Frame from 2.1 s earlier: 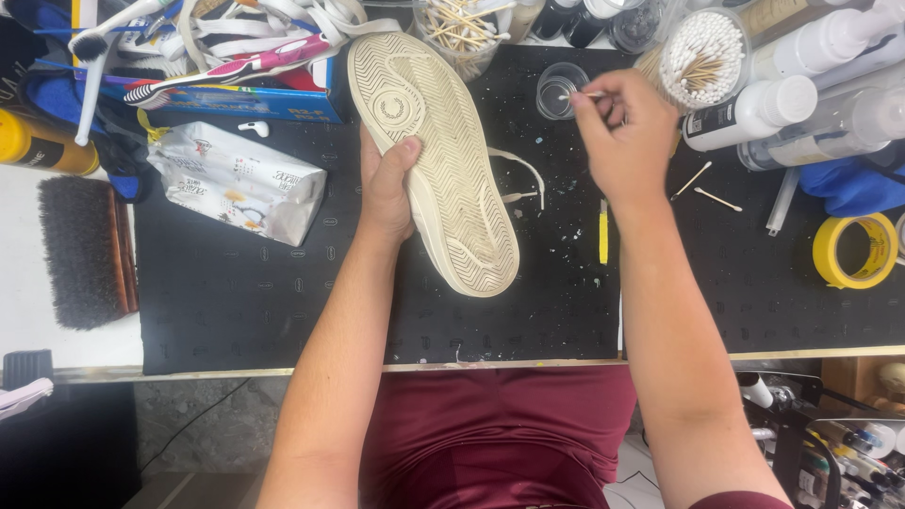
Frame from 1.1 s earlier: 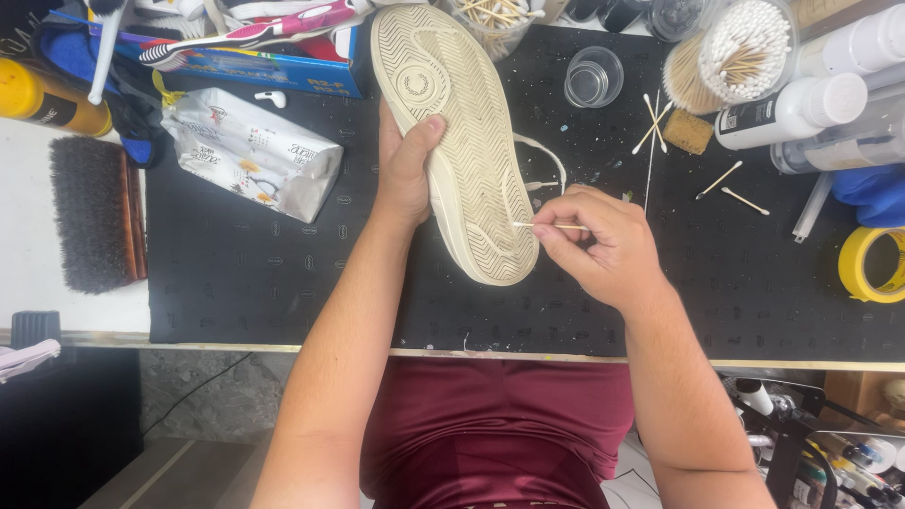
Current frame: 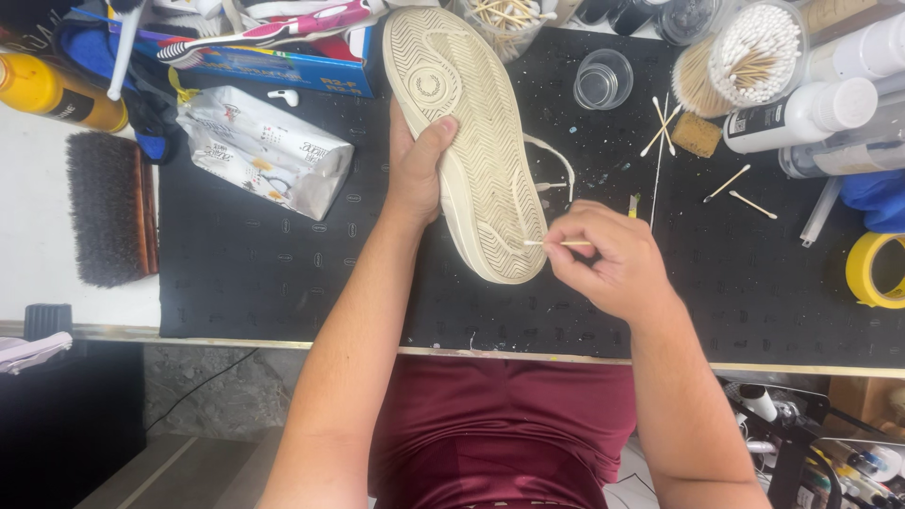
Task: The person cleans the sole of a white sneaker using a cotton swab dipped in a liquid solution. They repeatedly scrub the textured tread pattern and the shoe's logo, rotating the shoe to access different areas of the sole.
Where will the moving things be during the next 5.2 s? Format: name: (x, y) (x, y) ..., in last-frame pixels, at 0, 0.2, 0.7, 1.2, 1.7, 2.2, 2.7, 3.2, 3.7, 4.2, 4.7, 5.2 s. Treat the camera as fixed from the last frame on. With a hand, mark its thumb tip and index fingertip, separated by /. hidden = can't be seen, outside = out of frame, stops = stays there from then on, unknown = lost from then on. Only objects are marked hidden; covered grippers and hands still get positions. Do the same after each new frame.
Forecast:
white sneaker: (470, 144) (470, 145) (466, 142) (463, 143) (466, 143) (463, 142) (463, 206) (447, 201) (454, 211) (465, 190) (468, 181) (467, 183)
wooden cotton swab: (561, 243) (558, 226) (560, 243) (556, 249) (562, 237) (589, 227) (589, 205) (562, 182) (629, 103) (628, 134) (594, 187) (582, 198)
left hand: (449, 122)/(434, 68) (449, 122)/(438, 72) (446, 118)/(433, 70) (443, 121)/(436, 72) (446, 118)/(436, 73) (442, 119)/(425, 72) (440, 210)/(404, 174) (431, 222)/(368, 210) (478, 278)/(509, 172) (496, 256)/(516, 147) (516, 264)/(528, 152) (534, 273)/(534, 160)
right hand: (550, 245)/(552, 239) (545, 231)/(554, 226) (547, 244)/(553, 238) (543, 249)/(551, 244) (550, 238)/(557, 234) (576, 224)/(580, 223) (599, 208)/(590, 209) (570, 183)/(563, 181) (617, 101)/(624, 105) (623, 132)/(625, 130) (582, 200)/(580, 190) (583, 204)/(580, 195)

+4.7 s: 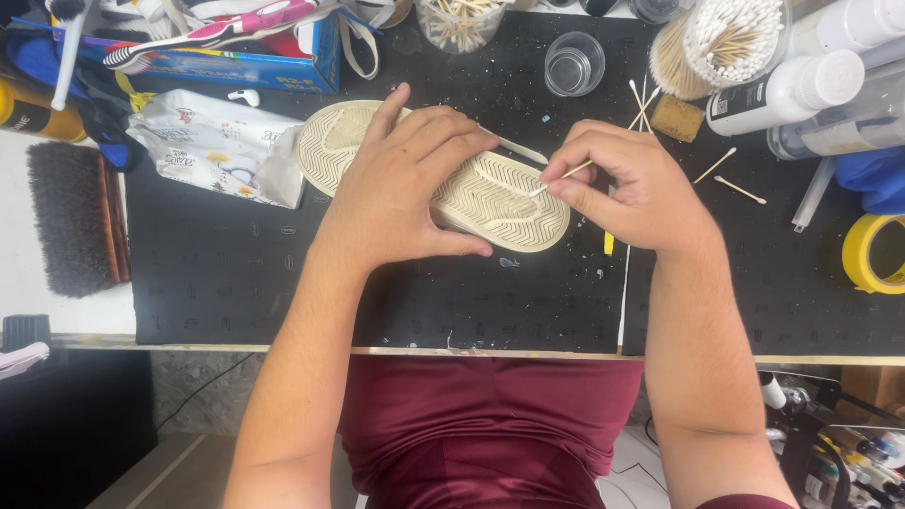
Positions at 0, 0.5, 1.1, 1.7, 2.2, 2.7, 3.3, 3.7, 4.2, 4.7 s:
wooden cotton swab: (566, 175) (553, 188) (546, 181) (554, 192) (556, 195) (571, 206) (573, 211) (568, 214) (562, 195) (572, 203)
left hand: (488, 259)/(492, 142) (507, 268)/(501, 150) stops
right hand: (554, 189)/(551, 179) (555, 194)/(551, 185) (544, 185)/(542, 178) (558, 189)/(551, 182) (564, 194)/(557, 189) (560, 208)/(563, 201) (562, 213)/(565, 206) (556, 218)/(563, 211) (551, 200)/(553, 194) (560, 209)/(565, 202)

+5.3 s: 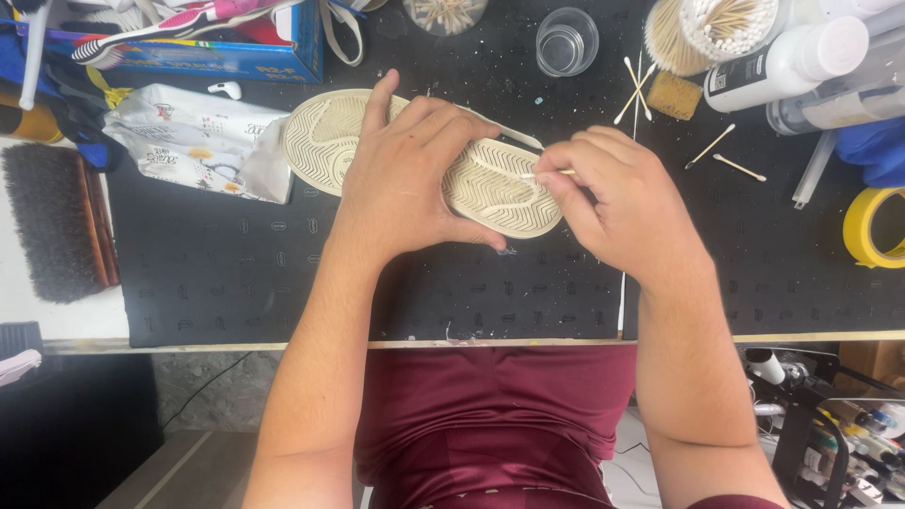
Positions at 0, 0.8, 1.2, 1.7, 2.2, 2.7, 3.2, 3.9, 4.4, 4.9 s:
wooden cotton swab: (556, 173) (615, 81) (595, 45) (573, 194) (570, 186) (537, 173) (555, 175) (542, 168) (572, 201) (554, 190)
right hand: (543, 181)/(548, 173) (603, 74)/(608, 81) (588, 48)/(595, 52) (556, 198)/(562, 188) (553, 191)/(559, 181) (519, 178)/(530, 174) (540, 184)/(548, 177) (524, 177)/(533, 167) (556, 206)/(561, 194) (551, 191)/(554, 181)

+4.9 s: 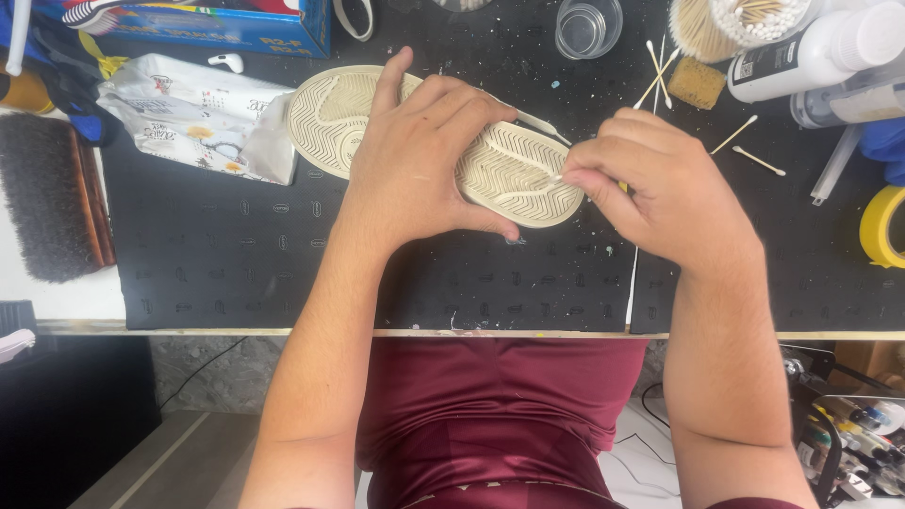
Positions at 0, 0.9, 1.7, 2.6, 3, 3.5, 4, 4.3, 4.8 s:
wooden cotton swab: (573, 178) (578, 180) (563, 188) (523, 195) (578, 183) (582, 173) (535, 147) (534, 141) (604, 93)
left hand: (514, 246)/(512, 117) (514, 244)/(515, 117) (514, 245)/(511, 118) (515, 243)/(512, 118) (513, 247)/(510, 121) (513, 248)/(513, 122) (511, 253)/(511, 121) (502, 249)/(487, 50) (502, 248)/(499, 74)
right hand: (570, 179)/(574, 168) (579, 180)/(581, 171) (561, 194)/(563, 182) (524, 203)/(526, 192) (575, 187)/(580, 179) (560, 180)/(570, 173) (522, 159)/(528, 150) (519, 157)/(523, 143) (597, 96)/(597, 96)

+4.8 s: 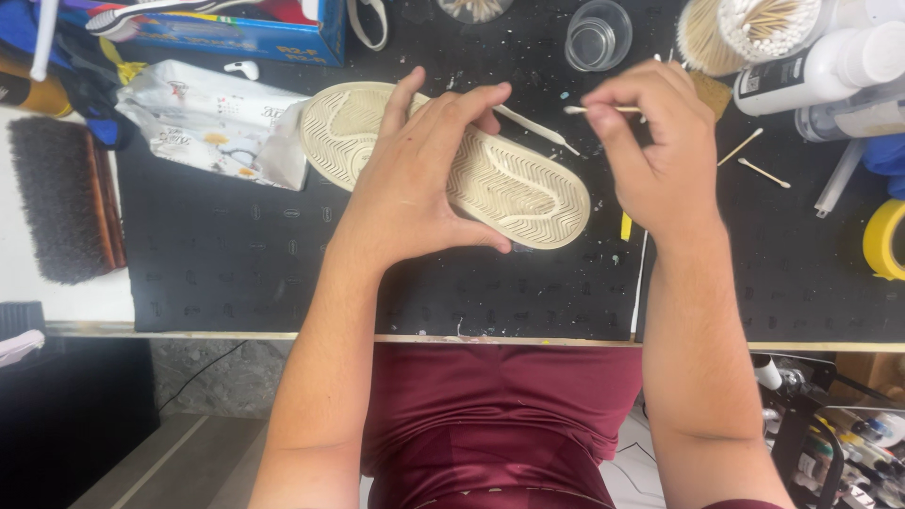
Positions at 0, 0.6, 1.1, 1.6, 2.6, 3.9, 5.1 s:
wooden cotton swab: (608, 109) (655, 186) (654, 144) hidden hidden hidden hidden
wooden cotton swab: (661, 92) (661, 92) (661, 92) (656, 93) (645, 93) (587, 150) (547, 164)
left hand: (505, 257)/(506, 91) (494, 239)/(525, 128) (493, 200)/(469, 109) (492, 192)/(458, 107) (511, 171)/(467, 87) (507, 171)/(475, 74) (513, 174)/(475, 73)
right hand: (601, 111)/(601, 111) (643, 180)/(646, 177) (638, 138)/(650, 132) outside (650, 102)/(648, 104) (595, 156)/(613, 142) (542, 159)/(551, 150)

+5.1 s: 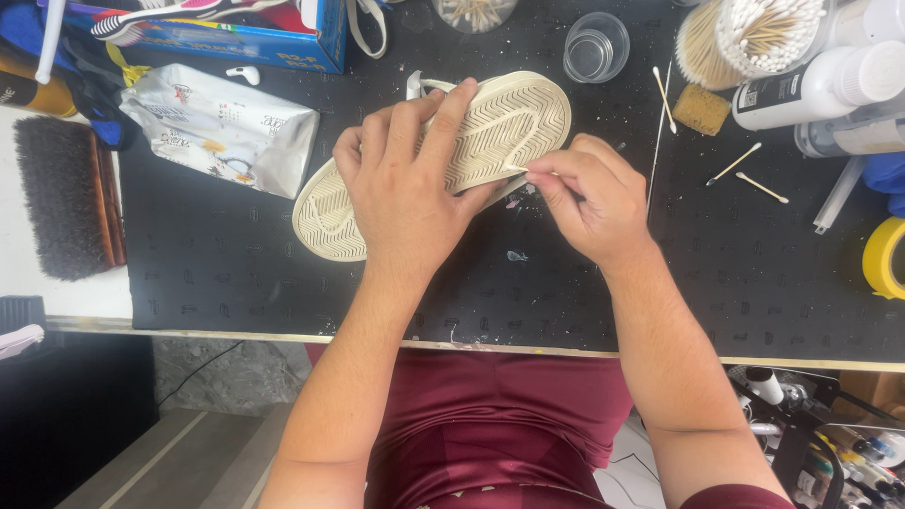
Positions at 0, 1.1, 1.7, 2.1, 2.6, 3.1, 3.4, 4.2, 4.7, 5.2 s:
wooden cotton swab: (539, 173) (555, 162) (540, 175) (557, 170) (549, 174) (539, 179) (562, 163) (644, 41) (560, 169) (574, 156)
right hand: (534, 168)/(543, 160) (540, 159)/(548, 157) (533, 170)/(541, 169) (543, 158)/(551, 157) (539, 161)/(546, 162) (528, 168)/(539, 168) (562, 146)/(570, 148) (632, 42)/(643, 48) (541, 166)/(554, 162) (548, 150)/(560, 148)

